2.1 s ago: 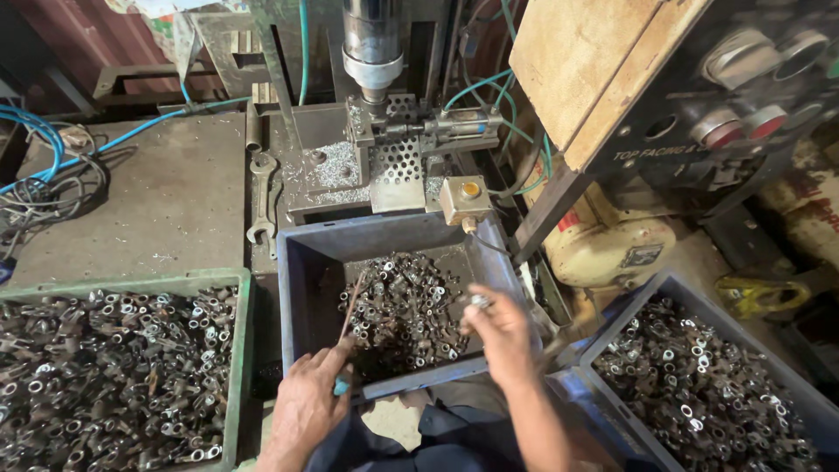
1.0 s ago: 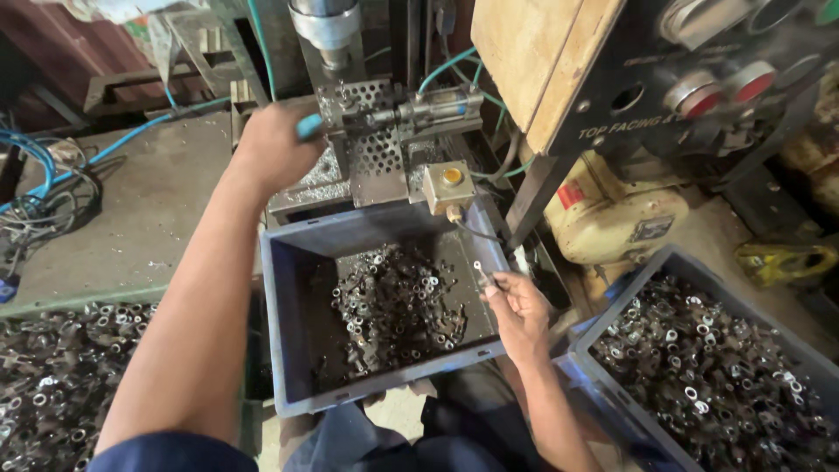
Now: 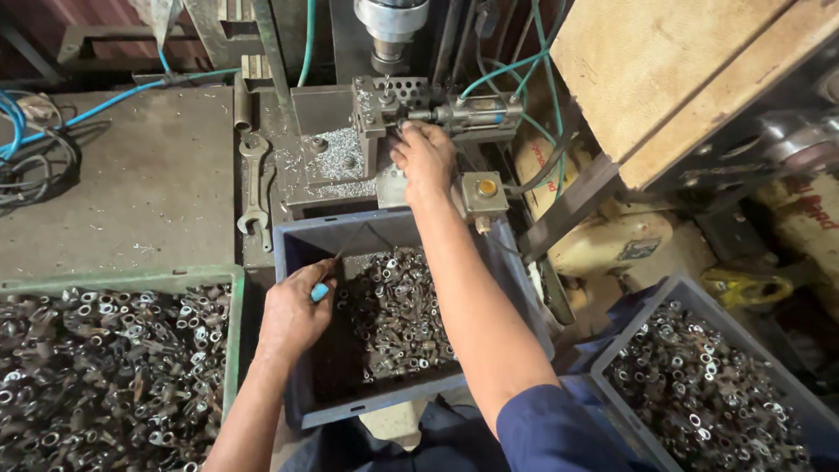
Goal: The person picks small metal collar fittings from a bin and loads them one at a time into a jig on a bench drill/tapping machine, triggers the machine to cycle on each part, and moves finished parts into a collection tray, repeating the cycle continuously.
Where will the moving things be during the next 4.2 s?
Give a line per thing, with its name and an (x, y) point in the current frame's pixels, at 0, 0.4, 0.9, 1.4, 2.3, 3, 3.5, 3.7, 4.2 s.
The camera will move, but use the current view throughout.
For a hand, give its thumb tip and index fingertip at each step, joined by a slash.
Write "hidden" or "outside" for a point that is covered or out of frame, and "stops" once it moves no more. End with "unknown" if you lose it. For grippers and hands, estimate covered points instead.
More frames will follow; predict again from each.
blue-handled screwdriver: (336, 262) (334, 263) (335, 263) (289, 257) (196, 291) (273, 357) (372, 329) (336, 319) (334, 315)
metal collar fitting: hidden hidden hidden hidden hidden (308, 332) (429, 344) (483, 312) (514, 297)
left hand: (332, 281)/(332, 263) (330, 283)/(329, 263) (332, 284)/(335, 265) (303, 272)/(297, 262) (203, 322)/(204, 318) (300, 352)/(291, 337) (390, 357)/(386, 345) (354, 350)/(351, 335) (346, 354)/(337, 316)
right hand: (407, 125)/(408, 123) (406, 139)/(400, 122) (478, 204)/(487, 183) (485, 274)/(504, 242) (497, 314)/(507, 294) (439, 335)/(436, 308) (424, 345)/(421, 330) (480, 312)/(478, 291) (511, 291)/(515, 284)

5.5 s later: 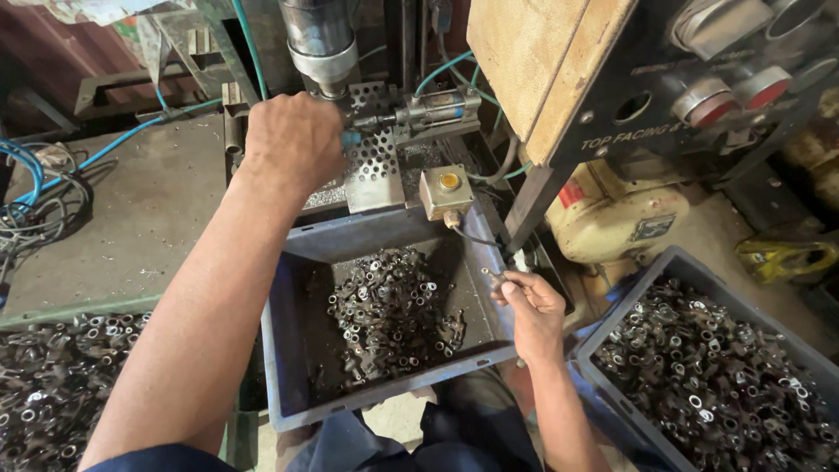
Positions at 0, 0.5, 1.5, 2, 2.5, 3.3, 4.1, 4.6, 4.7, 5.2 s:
blue-handled screwdriver: (354, 135) (281, 180) (314, 273) (313, 275) (265, 285) (199, 340) (197, 367) (299, 330) (322, 322) (335, 320)
metal collar fitting: (494, 278) (489, 274) (360, 123) (342, 114) stops
metal collar fitting: hidden hidden hidden hidden hidden hidden hidden (339, 366) (357, 364) (370, 351)
left hand: (323, 140)/(317, 138) (297, 195)/(303, 178) (312, 293)/(315, 278) (312, 294)/(315, 278) (277, 290)/(272, 279) (219, 368)/(218, 350) (218, 393)/(213, 380) (322, 365)/(322, 355) (345, 356)/(346, 350) (363, 348)/(359, 342)
right hand: (507, 287)/(506, 275) (505, 278)/(504, 264) (374, 126)/(372, 126) (440, 193)/(443, 171) (458, 268)/(474, 226) (481, 308)/(490, 284) (480, 308)/(488, 286) (368, 375)/(355, 343) (373, 377)/(360, 348) (379, 365)/(375, 349)

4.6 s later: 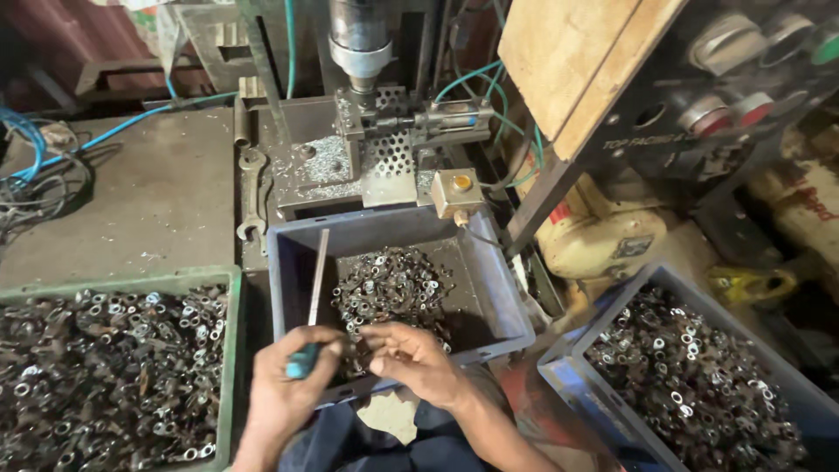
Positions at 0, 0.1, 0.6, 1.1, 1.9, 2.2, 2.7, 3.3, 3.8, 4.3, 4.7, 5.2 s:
blue-handled screwdriver: (313, 315) (335, 308) (347, 308) (327, 327) (319, 288) (338, 158) (302, 134) (327, 269) (329, 273) (325, 275) (324, 264) (212, 297)
metal collar fitting: (354, 349) (371, 347) (383, 337) (505, 278) (502, 283) (499, 276) (498, 275) (415, 198) (382, 126) (367, 110) stops
left hand: (334, 350)/(334, 341) (356, 342)/(357, 336) (373, 336)/(369, 330) (332, 361)/(337, 333) (320, 303)/(314, 288) (322, 165)/(324, 154) (327, 153)/(332, 144) (324, 286)/(326, 269) (325, 293)/(329, 269) (323, 291)/(328, 266) (323, 284)/(326, 267) (223, 319)/(217, 308)
right hand: (376, 362)/(364, 332) (382, 364)/(369, 337) (385, 355)/(381, 340) (503, 288)/(506, 272) (503, 287)/(508, 280) (502, 290)/(506, 282) (503, 291)/(506, 282) (431, 195)/(424, 190) (395, 130)/(397, 131) (408, 181)/(419, 146) (453, 199)/(468, 180) (482, 295)/(497, 268)

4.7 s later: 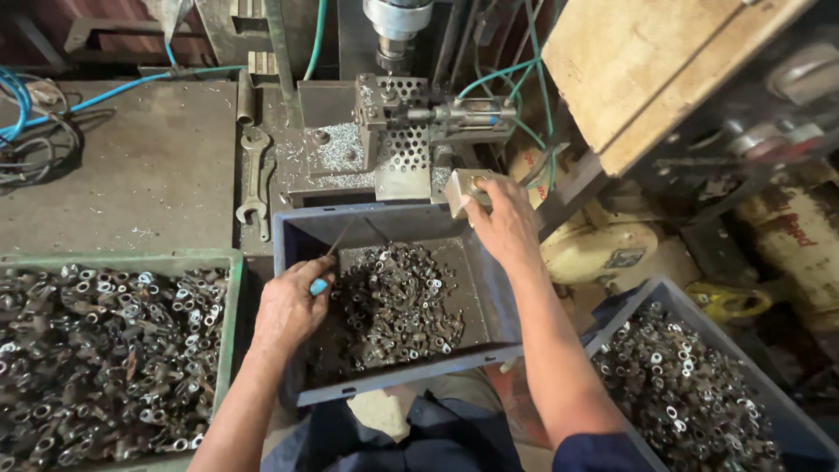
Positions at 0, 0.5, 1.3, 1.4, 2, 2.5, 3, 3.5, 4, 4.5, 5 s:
blue-handled screwdriver: (330, 257) (208, 283) (193, 316) (192, 319) (180, 321) (294, 340) (378, 317) (332, 309) (324, 300) (368, 135) (338, 163)
metal collar fitting: hidden hidden hidden hidden hidden (337, 336) (402, 338) (515, 273) (505, 277) stops
left hand: (328, 278)/(331, 260) (219, 306)/(213, 294) (202, 357)/(209, 334) (197, 363)/(208, 336) (199, 353)/(202, 339) (324, 341)/(319, 323) (372, 359)/(386, 329) (342, 337)/(343, 319) (334, 319)/(320, 288) (346, 144)/(358, 130) (341, 177)/(346, 165)
right hand: (467, 200)/(482, 183) (489, 300)/(505, 274) (488, 301)/(500, 280) (486, 300)/(499, 280) (487, 298)/(499, 279) (410, 328)/(406, 302) (401, 336)/(393, 317) (514, 279)/(513, 266) (497, 288)/(504, 271) (505, 287)/(506, 279) (504, 286)/(505, 277)

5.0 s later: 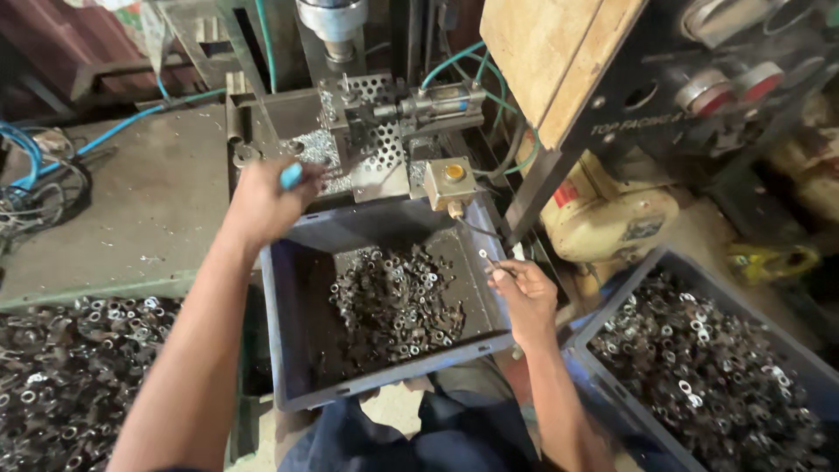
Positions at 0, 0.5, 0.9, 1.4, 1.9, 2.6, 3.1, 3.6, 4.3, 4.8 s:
blue-handled screwdriver: (309, 173) (322, 279) (324, 277) (321, 280) (222, 303) (205, 324) (197, 337) (200, 349) (227, 350) (328, 306)
metal collar fitting: (490, 262) (390, 167) (369, 118) (352, 102) stops
metal collar fitting: hidden hidden hidden hidden hidden hidden hidden hidden (286, 332) (394, 301)
left hand: (314, 186)/(319, 174) (322, 289)/(322, 271) (322, 288)/(322, 270) (322, 289)/(322, 269) (236, 294)/(227, 284) (224, 361)/(224, 340) (207, 379)/(216, 361) (206, 377)/(214, 365) (261, 338)/(264, 329) (359, 322)/(363, 317)
right hand: (500, 275)/(500, 265) (405, 171)/(403, 161) (383, 119)/(384, 118) (438, 179)/(449, 158) (473, 286)/(486, 258) (478, 293)/(486, 274) (477, 295)/(485, 277) (477, 295)/(484, 277) (359, 344)/(353, 315) (409, 300)/(398, 287)

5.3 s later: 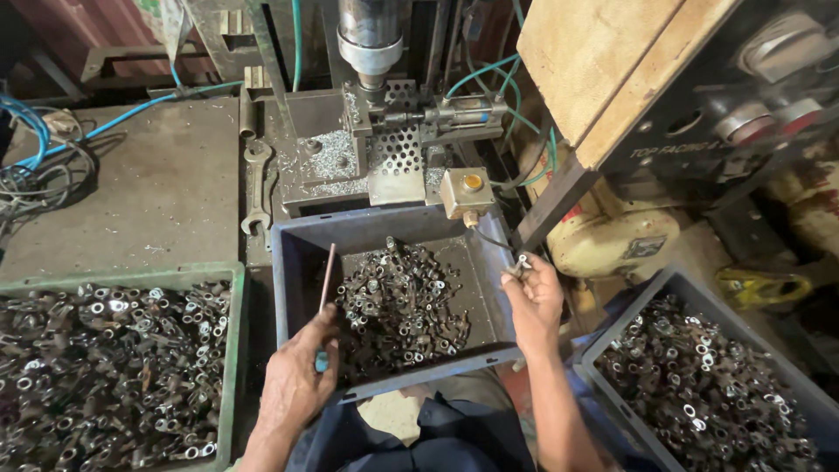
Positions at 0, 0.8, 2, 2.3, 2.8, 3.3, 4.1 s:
blue-handled screwdriver: (324, 311) (378, 137) (331, 275) (333, 272) (306, 263) (207, 311) (185, 387)
metal collar fitting: (519, 267) (510, 277) (387, 123) (378, 105) stops
left hand: (331, 343)/(328, 308) (343, 137)/(340, 139) (331, 289)/(328, 271) (331, 286)/(329, 269) (314, 278)/(309, 264) (223, 341)/(220, 330) (213, 396)/(207, 387)
right hand: (508, 277)/(520, 257) (511, 282)/(515, 272) (401, 126)/(402, 126) (391, 149)/(399, 131) (458, 190)/(474, 176) (497, 297)/(512, 272) (496, 302)/(506, 281)

